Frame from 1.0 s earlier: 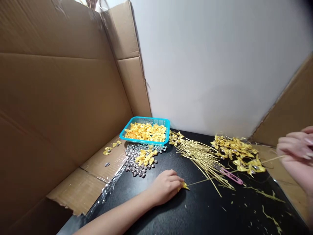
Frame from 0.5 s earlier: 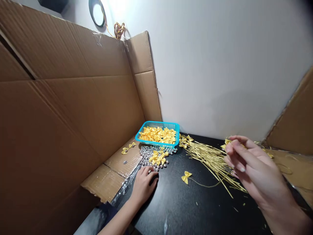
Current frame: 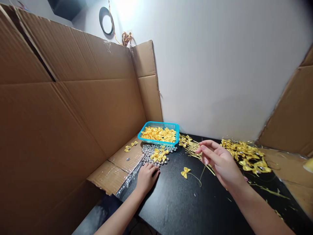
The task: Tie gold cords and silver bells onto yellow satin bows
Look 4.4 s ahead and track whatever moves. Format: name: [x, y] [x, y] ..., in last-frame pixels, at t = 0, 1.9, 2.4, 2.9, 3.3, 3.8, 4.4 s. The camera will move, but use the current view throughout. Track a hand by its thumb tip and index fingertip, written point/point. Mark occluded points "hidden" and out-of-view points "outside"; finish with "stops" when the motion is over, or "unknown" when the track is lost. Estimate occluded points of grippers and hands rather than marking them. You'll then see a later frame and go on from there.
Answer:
needle with gold thread: [204, 161] hidden hidden hidden [210, 134] [212, 135] [209, 136]

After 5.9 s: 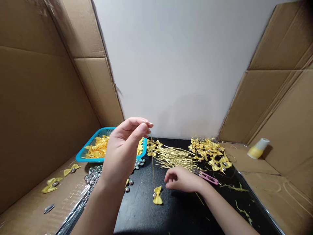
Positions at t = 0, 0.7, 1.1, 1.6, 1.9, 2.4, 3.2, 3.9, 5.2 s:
yellow satin bow: [158, 195] [158, 195] [158, 195] [159, 202] [170, 199] [184, 179] [207, 219] [187, 189] [196, 174]
small silver bell: [155, 195] [155, 195] [155, 195] [155, 195] [174, 200] [182, 208] [201, 224] hidden hidden
needle with gold thread: [151, 133] [186, 147] [217, 152] [227, 147] [227, 110] [240, 79] [222, 91] [291, 136] outside
left hand: [147, 123]/[149, 127] [187, 148]/[186, 153] [169, 164]/[170, 163] [157, 209]/[160, 194] [171, 204]/[170, 201] [184, 181]/[180, 184] [200, 221]/[204, 216] [187, 190]/[185, 184] [193, 173]/[188, 168]
right hand: [166, 189]/[165, 185] [183, 152]/[178, 152] [221, 141]/[220, 142] [232, 135]/[232, 137] [221, 113]/[223, 117] [233, 87]/[236, 90] [217, 92]/[218, 96] [281, 136]/[283, 141] outside

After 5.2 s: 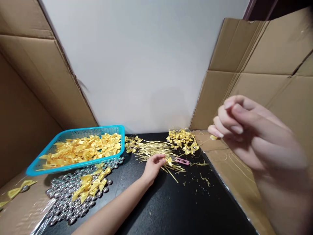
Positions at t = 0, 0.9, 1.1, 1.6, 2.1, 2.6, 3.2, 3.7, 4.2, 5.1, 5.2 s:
yellow satin bow: [169, 161] [166, 149] [165, 149] [176, 169] [169, 172] [165, 167] [167, 170] [167, 170] stops
small silver bell: hidden hidden hidden [174, 172] [166, 176] [163, 175] hidden hidden hidden hidden hidden
needle with gold thread: [227, 111] [210, 121] [216, 123] [192, 102] [196, 119] [169, 175] [170, 178] stops
left hand: [169, 161]/[165, 157] [160, 146]/[161, 144] [158, 146]/[159, 144] [177, 169]/[173, 163] [170, 174]/[167, 167] [164, 170]/[161, 165] [165, 173]/[162, 168] [165, 173]/[162, 168] [166, 175]/[164, 167] stops
right hand: [226, 106]/[231, 111] [213, 117]/[214, 123] [217, 120]/[218, 124] [190, 106]/[193, 110] [197, 118]/[199, 122] [167, 173]/[166, 173] [169, 179]/[174, 176] stops

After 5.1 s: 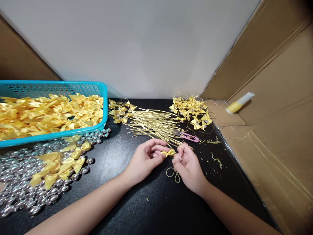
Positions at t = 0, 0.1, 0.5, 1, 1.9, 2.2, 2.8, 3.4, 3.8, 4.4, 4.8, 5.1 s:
left hand: [168, 156]/[167, 146] [168, 156]/[167, 146] [168, 155]/[167, 146] [168, 155]/[167, 147] [167, 155]/[167, 147] [167, 155]/[168, 147] [168, 156]/[168, 148] [166, 156]/[168, 151] [165, 156]/[166, 157] [163, 156]/[165, 159] stops
right hand: [171, 161]/[180, 158] [171, 162]/[181, 158] [171, 162]/[180, 159] [172, 162]/[181, 159] [172, 163]/[180, 159] [172, 163]/[180, 159] [171, 162]/[178, 160] [171, 161]/[177, 161] [171, 161]/[178, 164] [171, 161]/[178, 164] [172, 163]/[178, 170] [174, 164]/[179, 171]

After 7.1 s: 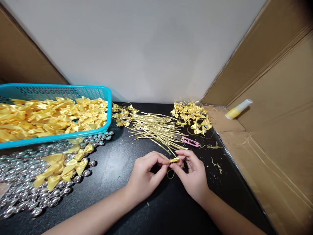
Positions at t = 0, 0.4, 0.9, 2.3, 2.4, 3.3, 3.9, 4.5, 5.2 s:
yellow satin bow: [174, 160] [175, 161] [174, 164] [168, 155] [172, 159] [170, 160] [170, 160] [172, 161] [172, 163]
needle with gold thread: [171, 164] [173, 158] [171, 158] [160, 108] [167, 97] [189, 87] [200, 83] [206, 84] [211, 85]
left hand: [167, 165]/[169, 168] [165, 164]/[169, 167] [165, 164]/[170, 168] [160, 158]/[168, 159] [163, 162]/[172, 164] [170, 162]/[170, 161] [170, 162]/[169, 162] [174, 164]/[171, 163] [172, 165]/[170, 166]
right hand: [172, 163]/[175, 155] [178, 156]/[173, 158] [172, 156]/[171, 158] [157, 102]/[157, 100] [163, 88]/[162, 87] [189, 81]/[191, 83] [201, 78]/[201, 81] [207, 78]/[207, 83] [211, 81]/[211, 85]

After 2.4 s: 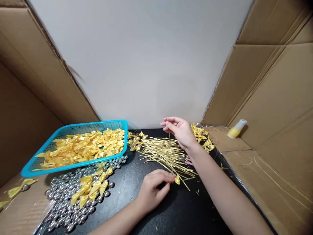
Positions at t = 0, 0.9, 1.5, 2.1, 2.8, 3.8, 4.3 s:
yellow satin bow: [177, 180] [176, 181] [176, 181] [178, 182] [178, 185] [178, 191] [178, 191]
needle with gold thread: [168, 127] [185, 116] [194, 112] [199, 112] [205, 112] [206, 114] [204, 116]
left hand: [169, 182]/[177, 183] [176, 183]/[176, 183] [176, 183]/[175, 183] [179, 184]/[177, 185] [178, 186]/[177, 188] [178, 191]/[179, 194] [180, 195]/[179, 194]
right hand: [164, 122]/[164, 121] [185, 112]/[186, 113] [194, 108]/[194, 111] [199, 107]/[200, 111] [204, 108]/[205, 112] [206, 111]/[206, 114] [205, 112]/[203, 114]

